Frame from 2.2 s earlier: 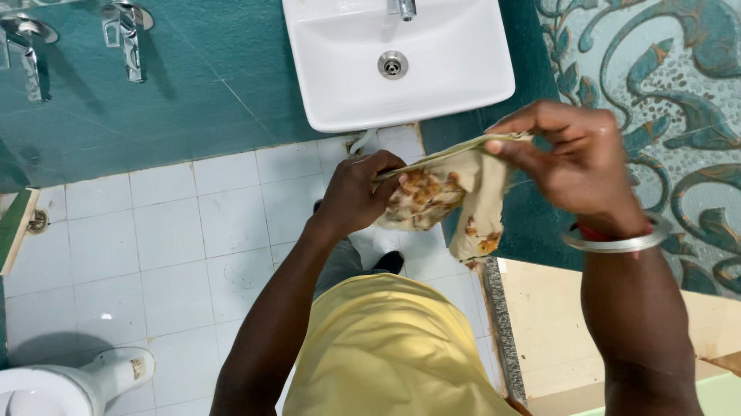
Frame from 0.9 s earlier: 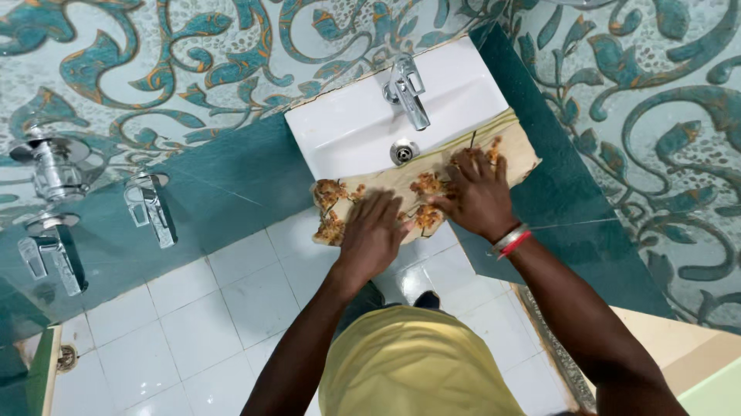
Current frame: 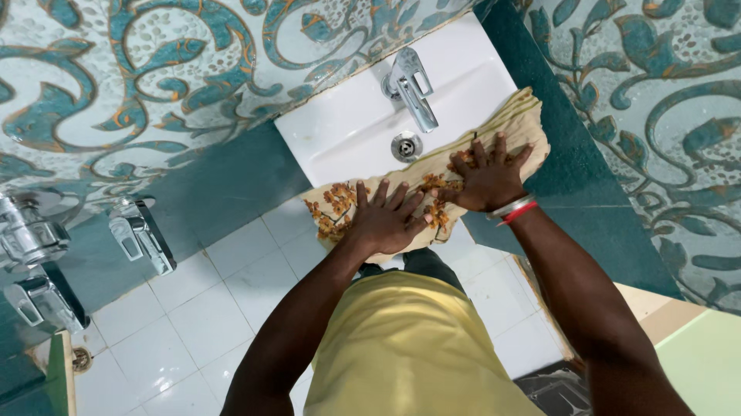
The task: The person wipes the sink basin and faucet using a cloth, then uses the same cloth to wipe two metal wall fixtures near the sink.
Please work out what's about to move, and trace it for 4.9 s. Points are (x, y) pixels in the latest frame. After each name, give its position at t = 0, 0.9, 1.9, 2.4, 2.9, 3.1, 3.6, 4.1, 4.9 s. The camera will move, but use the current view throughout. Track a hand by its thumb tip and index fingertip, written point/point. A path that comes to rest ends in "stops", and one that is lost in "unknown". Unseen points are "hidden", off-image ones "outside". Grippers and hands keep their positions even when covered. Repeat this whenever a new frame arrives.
beige floral cloth: (431, 185) (427, 203) (464, 184) stops
left hand: (428, 221)/(420, 192) (378, 261)/(373, 234) (482, 188)/(475, 167) (481, 191)/(474, 169) (489, 213)/(480, 183) stops
right hand: (435, 196)/(455, 156) (382, 240)/(402, 203) (480, 167)/(490, 134) (482, 164)/(506, 127) (491, 183)/(514, 161) (489, 183)/(510, 164) stops

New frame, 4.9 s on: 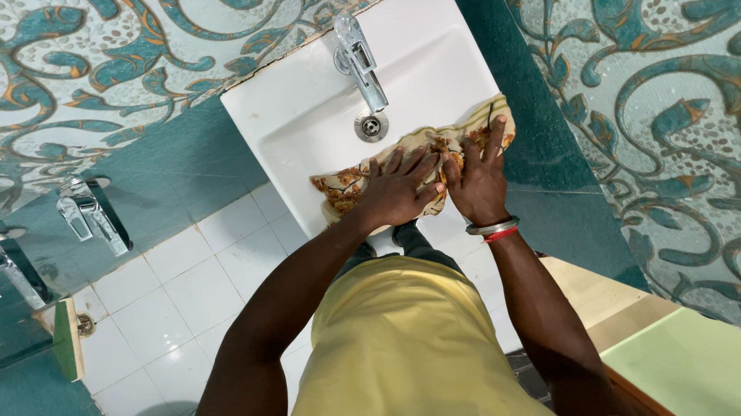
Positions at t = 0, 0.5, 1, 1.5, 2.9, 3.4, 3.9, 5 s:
beige floral cloth: (421, 163) (420, 162) (420, 161) (419, 160) (415, 174) (413, 182) (415, 176) (411, 159)
right hand: (446, 157)/(467, 140) (445, 158)/(465, 141) (444, 157)/(464, 139) (445, 156)/(464, 140) outside unknown

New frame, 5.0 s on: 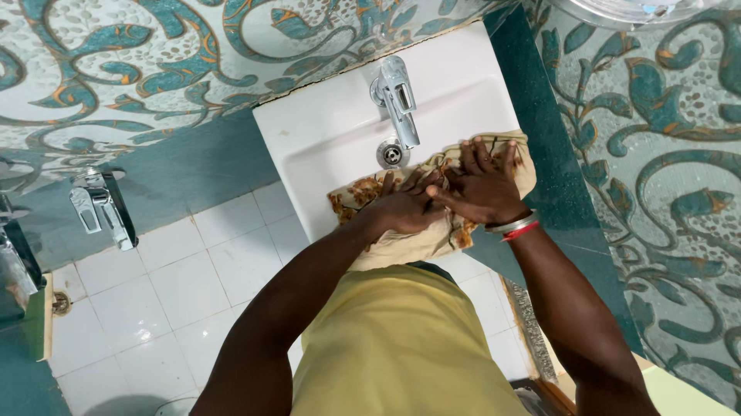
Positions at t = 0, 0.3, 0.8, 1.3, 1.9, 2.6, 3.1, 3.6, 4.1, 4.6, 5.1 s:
beige floral cloth: (431, 196) (428, 199) (429, 206) (418, 231) stops
left hand: (448, 216)/(442, 186) (440, 209)/(436, 177) (437, 227)/(431, 191) (453, 238)/(458, 208) (526, 359)/(515, 337) (513, 343)/(486, 338) (496, 337)/(457, 333) (479, 306)/(445, 312) (484, 322)/(444, 325) (479, 309)/(427, 310) (489, 305)/(435, 288)
right hand: (429, 196)/(447, 174) (421, 204)/(444, 164) (507, 255)/(457, 181) (648, 303)/(497, 270) (650, 339)/(514, 296) outside/(519, 307) outside/(515, 289) (597, 390)/(472, 266) (562, 356)/(448, 286) (696, 407)/(508, 272) (639, 415)/(496, 258)

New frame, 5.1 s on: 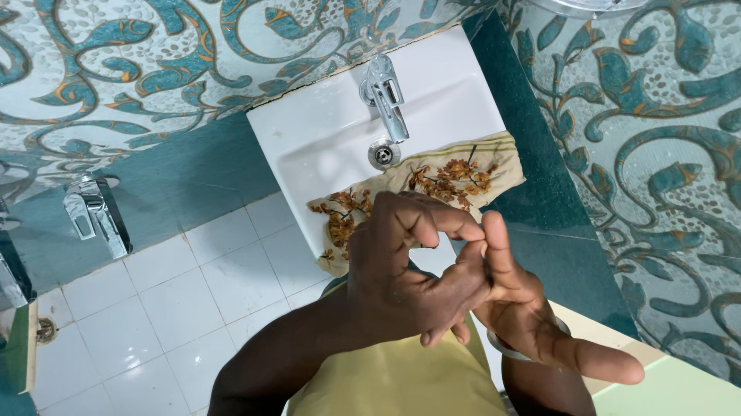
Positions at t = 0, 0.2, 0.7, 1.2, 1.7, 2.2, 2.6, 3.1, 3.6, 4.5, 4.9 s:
left hand: (483, 249)/(431, 230) (482, 249)/(427, 228) (446, 240)/(415, 234) (456, 251)/(418, 245) (446, 243)/(408, 228) (491, 256)/(458, 202) (515, 275)/(506, 227) (513, 266)/(485, 228) (512, 258)/(489, 228) (409, 207)/(384, 173) (410, 210)/(395, 186)
right hand: (632, 350)/(487, 219) (601, 354)/(478, 221) (567, 325)/(445, 230) (597, 360)/(464, 240) (649, 278)/(483, 203) (636, 243)/(486, 214) (630, 241)/(485, 214) (620, 231)/(481, 206) (591, 219)/(471, 202) (467, 190)/(454, 151) (405, 199)/(423, 165)

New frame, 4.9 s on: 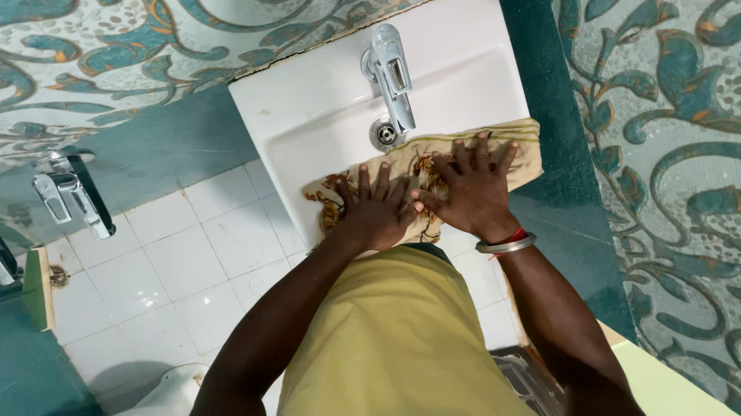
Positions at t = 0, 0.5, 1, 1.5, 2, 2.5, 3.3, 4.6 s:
beige floral cloth: (421, 185) (423, 177) (420, 179) (392, 199) (396, 194) (394, 187) (399, 166) (455, 112)
left hand: (418, 207)/(403, 175) (420, 193)/(408, 163) (411, 191)/(408, 159) (374, 234)/(362, 201) (375, 214)/(351, 180) (368, 215)/(338, 182) (379, 171)/(363, 133) (450, 129)/(448, 85)
right hand: (413, 196)/(436, 155) (411, 185)/(430, 143) (409, 182)/(429, 132) (386, 221)/(402, 172) (375, 213)/(384, 171) (370, 208)/(373, 162) (376, 171)/(385, 126) (477, 102)/(505, 33)

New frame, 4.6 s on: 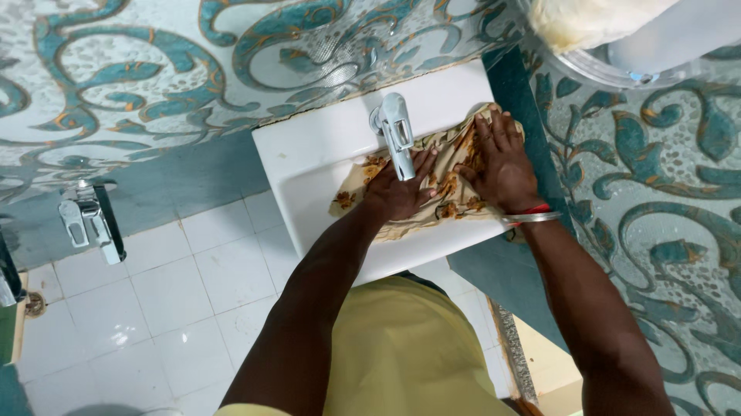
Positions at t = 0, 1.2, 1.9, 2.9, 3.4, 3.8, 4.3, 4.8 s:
beige floral cloth: (438, 179) (458, 186) (437, 222) (364, 237) (348, 209) (338, 187) (354, 167) (375, 148)
left hand: (434, 192)/(433, 153) (472, 206)/(471, 168) (434, 245)/(436, 217) (321, 238)/(302, 190) (306, 193)/(299, 140) (310, 169)/(315, 121) (341, 153)/(354, 129) (354, 152)/(363, 126)
right hand: (458, 171)/(481, 116) (468, 173)/(492, 122) (437, 236)/(463, 207) (355, 267)/(354, 233) (316, 223)/(332, 190) (316, 162)/(328, 148) (377, 134)/(363, 123) (387, 137)/(428, 104)

